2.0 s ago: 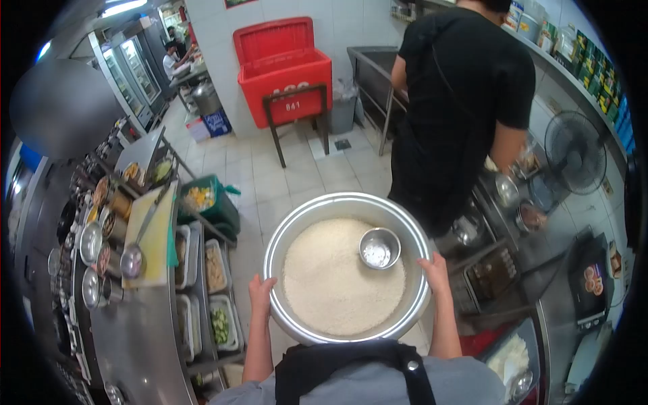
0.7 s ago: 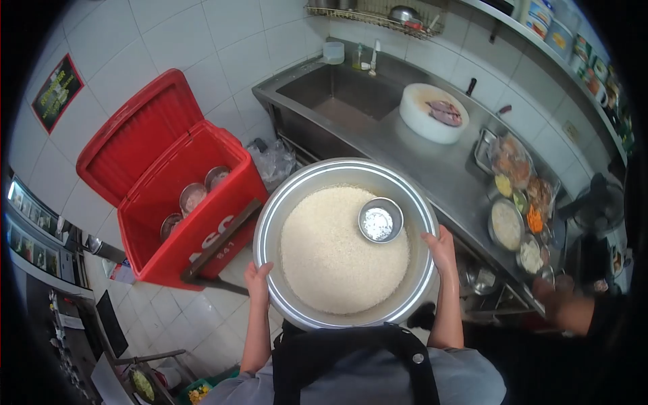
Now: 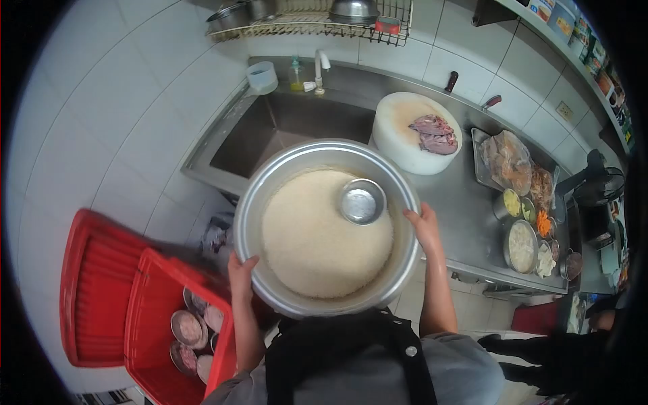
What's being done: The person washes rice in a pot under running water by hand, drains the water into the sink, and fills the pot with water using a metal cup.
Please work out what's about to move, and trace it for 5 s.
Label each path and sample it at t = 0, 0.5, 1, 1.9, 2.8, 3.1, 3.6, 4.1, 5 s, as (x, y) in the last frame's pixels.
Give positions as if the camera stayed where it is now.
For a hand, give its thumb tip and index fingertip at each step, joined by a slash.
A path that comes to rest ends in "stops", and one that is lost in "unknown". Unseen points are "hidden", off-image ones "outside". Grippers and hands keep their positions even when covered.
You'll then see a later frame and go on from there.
large metal rice pot: (327, 229) (272, 196) (273, 197) (294, 160) (341, 100) (345, 111) (337, 95) (331, 90) (329, 87)
metal cup: (361, 201) (361, 201) (361, 201) (361, 201) (361, 201) (361, 201) (361, 201) (361, 201) (340, 88)
round white cutting board with raw meat: (417, 131) (414, 131) (417, 139) (437, 162) stops
white faucet: (321, 69) (321, 69) (321, 69) (321, 69) (321, 69) (324, 71) (318, 51) stops
left hand: (255, 256)/(249, 244) (208, 232)/(202, 221) (207, 226)/(203, 216) (225, 185)/(222, 176) (291, 84)/(290, 87) (308, 77)/(309, 81) (279, 90)/(286, 98) (293, 95)/(290, 102) (292, 93)/(291, 100)
right hand: (409, 210)/(410, 204) (373, 99)/(378, 102) (386, 97)/(389, 98) (352, 133)/(355, 133) (396, 88)/(407, 86) (396, 88)/(406, 88) (393, 86)/(405, 87) (329, 85)/(324, 88) (341, 100)/(343, 102)

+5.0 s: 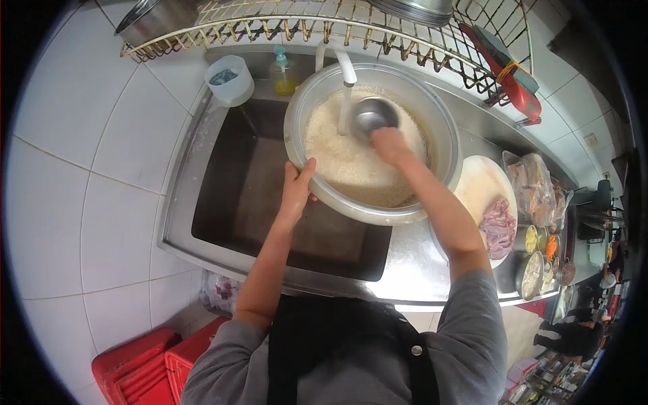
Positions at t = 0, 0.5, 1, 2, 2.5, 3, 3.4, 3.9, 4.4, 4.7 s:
large metal rice pot: (373, 143) (370, 140) (373, 139) (372, 139) (376, 137) (377, 138) (378, 141) (385, 143) (389, 142) (382, 139)
metal cup: (373, 118) (345, 128) (345, 117) (334, 120) (342, 127) (350, 113) (364, 130) (459, 252) (421, 264) (421, 264)
left hand: (312, 157)/(308, 161) (310, 157)/(307, 162) (314, 156)/(309, 161) (311, 157)/(307, 162) (318, 157)/(312, 164) (319, 156)/(314, 163) (322, 160)/(313, 165) (325, 167)/(316, 155) stops
right hand: (376, 140)/(378, 141) (347, 151)/(351, 146) (351, 141)/(351, 137) (335, 103)/(335, 101) (338, 98)/(335, 100) (359, 124)/(363, 132) (394, 136)/(396, 134) (472, 262)/(475, 265) (393, 155)/(399, 140) (326, 132)/(342, 112)

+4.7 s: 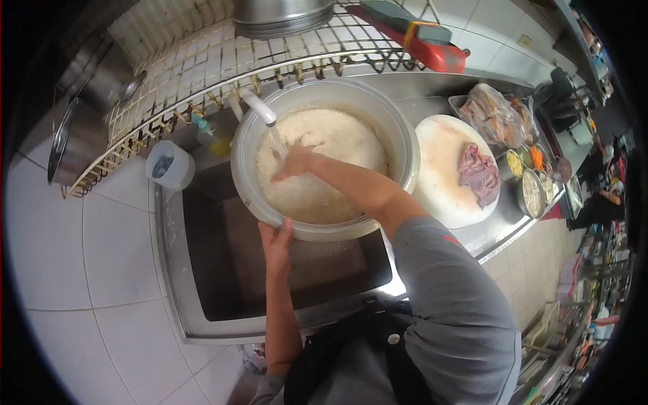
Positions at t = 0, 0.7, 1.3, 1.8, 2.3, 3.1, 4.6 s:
right hand: (276, 175)/(282, 148) (307, 142)/(305, 123) (356, 202)/(335, 190) (264, 162)/(271, 161) (325, 147)/(322, 142) (290, 176)/(289, 165) (342, 149)/(352, 134)

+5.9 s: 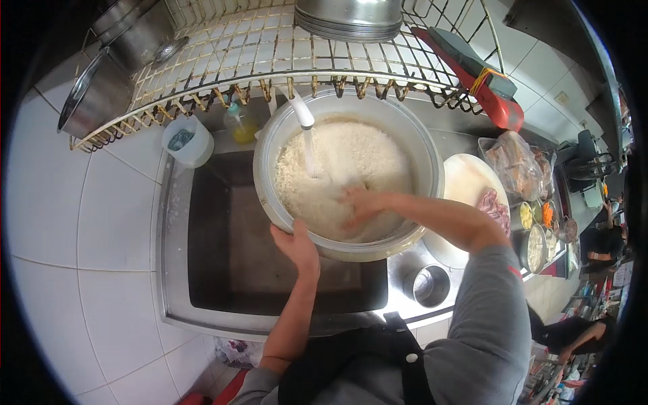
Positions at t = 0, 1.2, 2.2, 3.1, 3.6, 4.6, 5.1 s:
right hand: (347, 221)/(339, 198) (363, 179)/(372, 186) (342, 135)/(336, 133) (305, 169)/(308, 162) (364, 167)/(373, 165) (326, 140)/(327, 133) (350, 223)/(344, 215)

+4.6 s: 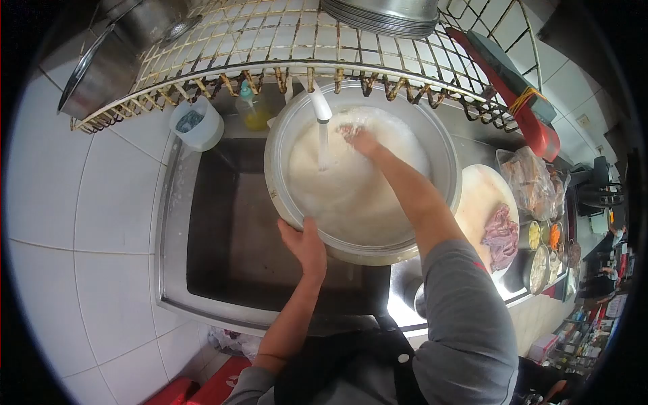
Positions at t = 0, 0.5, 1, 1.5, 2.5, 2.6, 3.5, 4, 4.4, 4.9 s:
right hand: (342, 135)/(343, 127) (358, 224)/(353, 215) (335, 148)/(340, 134) (374, 187)/(376, 186) (357, 171)/(355, 160) (367, 198)/(364, 177) (374, 139)/(386, 123) (330, 179)/(328, 188) (342, 120)/(334, 120) (358, 181)/(356, 165)

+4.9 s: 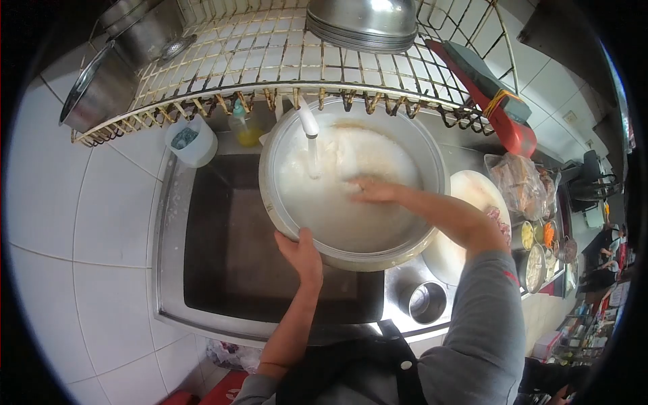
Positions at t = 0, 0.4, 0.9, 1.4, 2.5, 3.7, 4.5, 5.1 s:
right hand: (348, 193)/(346, 178) (324, 233)/(311, 212) (359, 140)/(373, 133) (331, 211)/(331, 207) (351, 239)/(351, 229) (350, 234)/(347, 230) (367, 181)/(375, 166) (302, 156)/(296, 160)

